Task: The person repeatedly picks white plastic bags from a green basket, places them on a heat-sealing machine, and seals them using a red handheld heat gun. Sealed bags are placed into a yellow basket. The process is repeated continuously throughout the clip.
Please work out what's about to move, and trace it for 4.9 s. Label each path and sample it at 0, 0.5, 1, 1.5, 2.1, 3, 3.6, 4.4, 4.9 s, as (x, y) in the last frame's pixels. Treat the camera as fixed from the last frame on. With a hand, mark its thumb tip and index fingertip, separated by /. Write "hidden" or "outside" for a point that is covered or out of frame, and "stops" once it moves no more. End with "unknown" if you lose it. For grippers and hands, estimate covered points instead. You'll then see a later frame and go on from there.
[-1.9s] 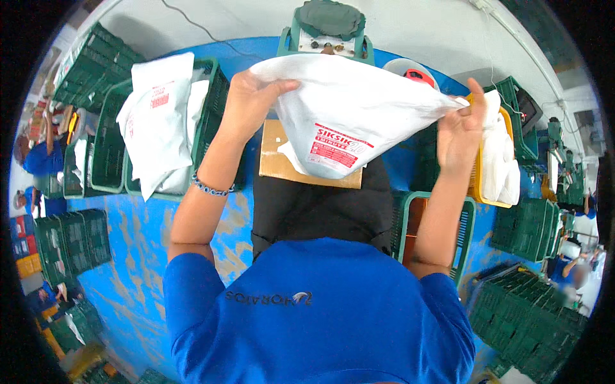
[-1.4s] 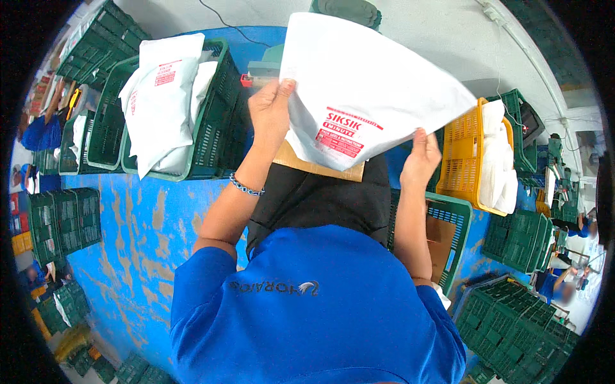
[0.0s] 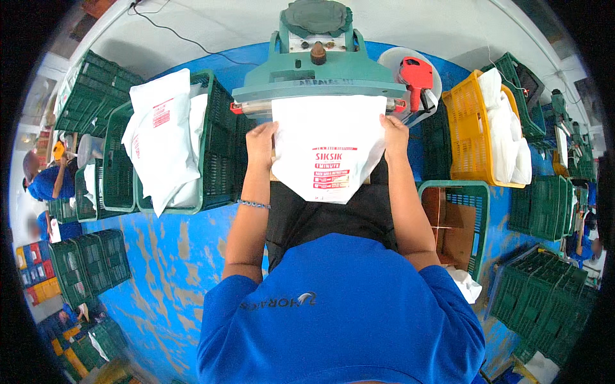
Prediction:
red handheld label gun: (416, 79) (416, 79) (416, 79) (415, 72) (457, 132) (435, 85) (415, 78) stops
left hand: (276, 120)/(278, 120) (271, 110)/(273, 110) (281, 158)/(285, 155) (272, 120)/(274, 117) (286, 134)/(287, 132) (304, 163)/(287, 150) (317, 171)/(304, 159) (318, 170)/(302, 153) (316, 175)/(307, 162)
right hand: (381, 114)/(377, 119) (377, 107)/(376, 111) (377, 147)/(371, 151) (418, 94)/(428, 95) (430, 162)/(429, 158) (431, 110)/(440, 108) (407, 142)/(412, 130) (342, 170)/(357, 149) (340, 173)/(356, 149)

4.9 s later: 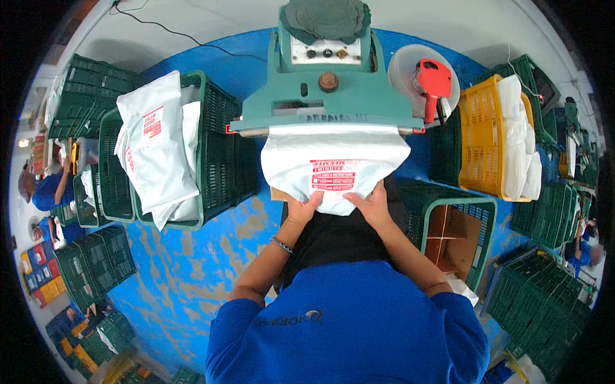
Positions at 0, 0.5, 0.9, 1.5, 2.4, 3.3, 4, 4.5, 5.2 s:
white plastic bag with red print: (333, 167) (331, 166) (324, 159) (323, 151) (330, 163) (327, 161) (328, 159) (331, 163) (333, 162)
left hand: (321, 192)/(312, 176) (317, 188)/(307, 176) (311, 181)/(303, 170) (312, 179)/(305, 167) (253, 140)/(253, 126) (251, 144)/(276, 131) unknown
right hand: (347, 194)/(365, 167) (346, 195)/(360, 168) (345, 192)/(364, 161) (401, 139)/(401, 124) (381, 155)/(377, 148) (404, 143)/(401, 128) (407, 139)/(400, 128) (402, 139)/(390, 121) (409, 141)/(394, 120)

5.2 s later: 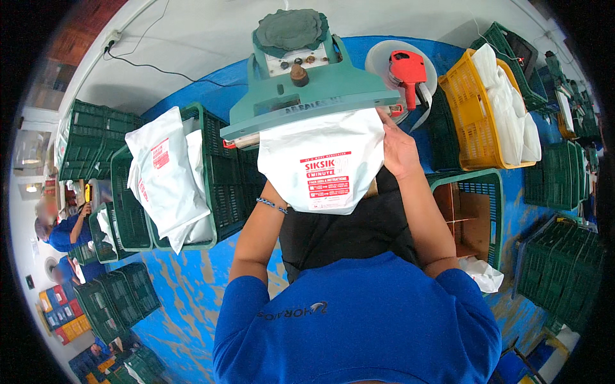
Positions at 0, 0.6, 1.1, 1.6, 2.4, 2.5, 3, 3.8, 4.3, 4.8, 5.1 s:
white plastic bag with red print: (323, 159) (323, 160) (323, 160) (324, 165) (102, 200) (100, 195) hidden hidden hidden hidden hidden
white plastic bag with red print: (481, 275) (481, 275) (481, 275) (481, 275) (481, 275) (481, 275) (485, 282) (521, 307) (520, 302) (318, 347) (312, 306)
right hand: (387, 125)/(371, 110) (383, 120)/(363, 109) (373, 140)/(358, 112) (377, 140)/(361, 115) (452, 163)/(442, 151) (450, 171)/(441, 158) (465, 256)/(479, 255) (544, 290)/(534, 303) (500, 231)/(506, 222) (378, 140)/(385, 130) (413, 111)/(405, 119)

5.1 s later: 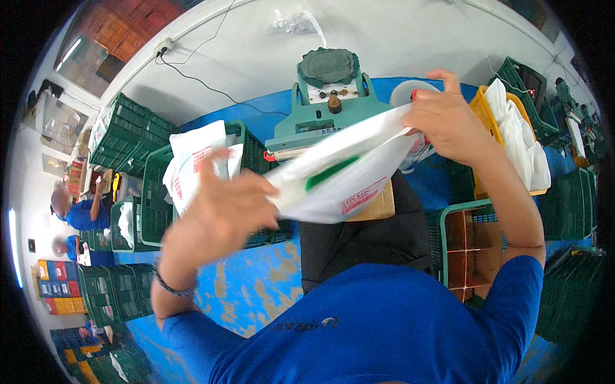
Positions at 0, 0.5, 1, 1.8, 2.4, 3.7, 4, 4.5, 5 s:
white plastic bag with red print: (344, 168) (334, 158) (341, 156) (340, 168) (350, 173) (337, 170) (328, 135) (340, 144) (339, 153)
red handheld label gun: (427, 107) (427, 107) (427, 107) (427, 107) (427, 107) (427, 107) (427, 107) (426, 108) (468, 170)
left hand: (264, 212)/(263, 221) (272, 150)/(260, 145) (279, 146)/(280, 137) (302, 171)/(300, 172) (304, 160)/(307, 159) (299, 171)/(304, 171) (301, 186)/(303, 183) (294, 156)/(295, 159) (297, 147)/(298, 148)
right hand: (415, 120)/(409, 125) (409, 124)/(418, 110) (394, 136)/(394, 124) (391, 157)/(389, 162) (390, 152)/(386, 149) (392, 163)/(388, 168) (398, 167)/(400, 172) (423, 131)/(444, 118) (443, 186)/(443, 168)

